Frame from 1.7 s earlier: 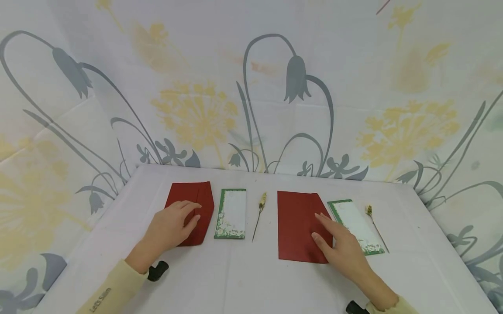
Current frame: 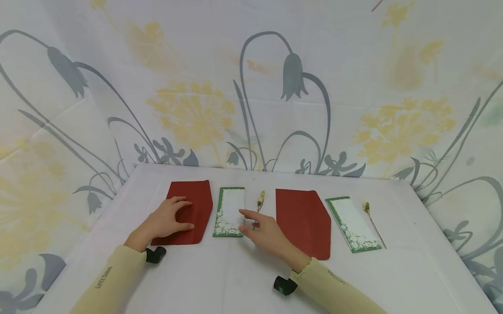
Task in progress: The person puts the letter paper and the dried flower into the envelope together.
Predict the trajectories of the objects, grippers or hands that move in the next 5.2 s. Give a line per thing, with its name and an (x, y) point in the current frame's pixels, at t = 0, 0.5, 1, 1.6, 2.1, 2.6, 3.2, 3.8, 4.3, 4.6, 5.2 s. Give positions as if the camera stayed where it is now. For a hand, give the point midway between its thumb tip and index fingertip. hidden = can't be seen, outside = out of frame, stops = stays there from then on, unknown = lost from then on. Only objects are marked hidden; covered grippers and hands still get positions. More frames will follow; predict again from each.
right hand: (242, 218) (221, 216) (204, 226) (200, 229) (198, 229) unknown

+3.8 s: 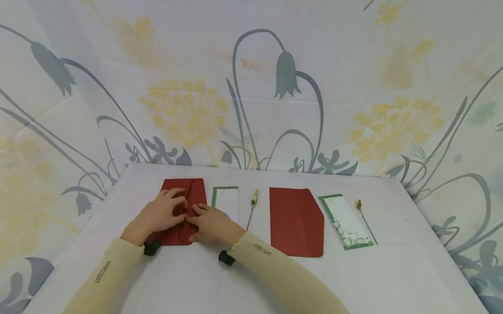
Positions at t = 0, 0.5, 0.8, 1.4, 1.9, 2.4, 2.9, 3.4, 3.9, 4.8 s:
green-bordered letter paper: (225, 207) (225, 207) (225, 207) (225, 207) (225, 207) (224, 210) (225, 209) (224, 208) (223, 200) (205, 197)
right hand: (191, 228) (192, 228) (193, 228) (205, 206) (232, 195) (229, 200) (230, 200) (233, 196) (237, 191) (217, 193)

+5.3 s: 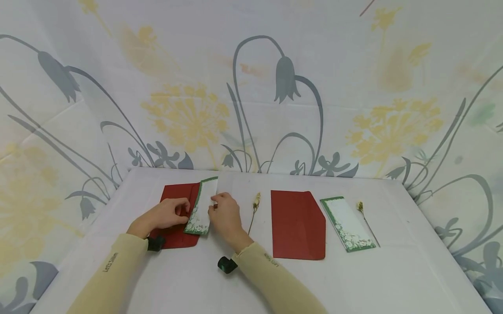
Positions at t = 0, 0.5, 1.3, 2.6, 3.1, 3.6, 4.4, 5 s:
green-bordered letter paper: (202, 206) (198, 209) (197, 213) (195, 213) (197, 210) (194, 212) (194, 215) (192, 217)
right hand: (214, 202) (210, 205) (209, 209) (204, 210) (208, 206) (202, 207) (203, 209) (199, 212)

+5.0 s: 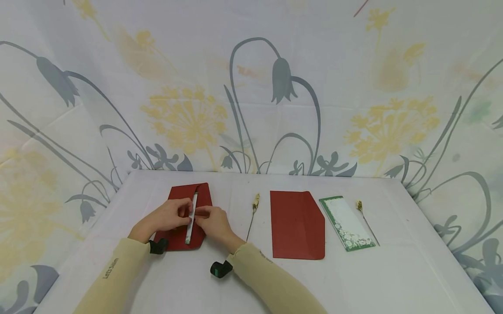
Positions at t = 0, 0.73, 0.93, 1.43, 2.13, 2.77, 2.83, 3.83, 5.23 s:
dried yellow flower: (253, 214) (253, 214) (253, 214) (253, 214) (253, 214) (253, 214) (253, 214) (247, 215) (240, 211)
right hand: (199, 214) (200, 212) (202, 210) (213, 206) (238, 206) (256, 213) (255, 213) (246, 216) (244, 211)

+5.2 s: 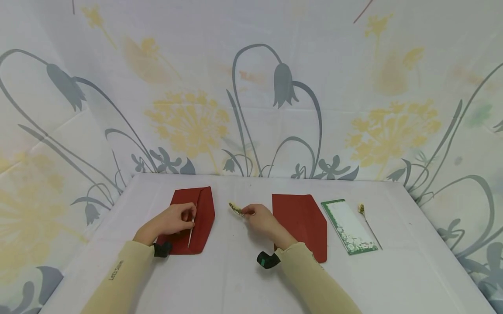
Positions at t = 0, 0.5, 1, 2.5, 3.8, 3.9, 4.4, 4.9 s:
dried yellow flower: (242, 214) (235, 215) (222, 216) (197, 217) stops
right hand: (246, 214) (235, 211) (225, 208) (201, 210) (202, 211) (203, 211) (203, 213) (202, 217)

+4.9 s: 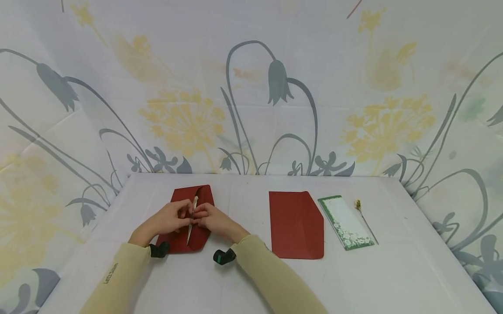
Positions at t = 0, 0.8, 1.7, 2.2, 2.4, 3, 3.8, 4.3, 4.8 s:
left hand: (195, 217) (195, 217) (199, 220) (200, 220) (200, 221) (201, 221) (200, 221) (200, 220) (206, 215)
right hand: (199, 216) (201, 213) (208, 211) (222, 207) (231, 205) (277, 203) (316, 218) (312, 237) (312, 239)

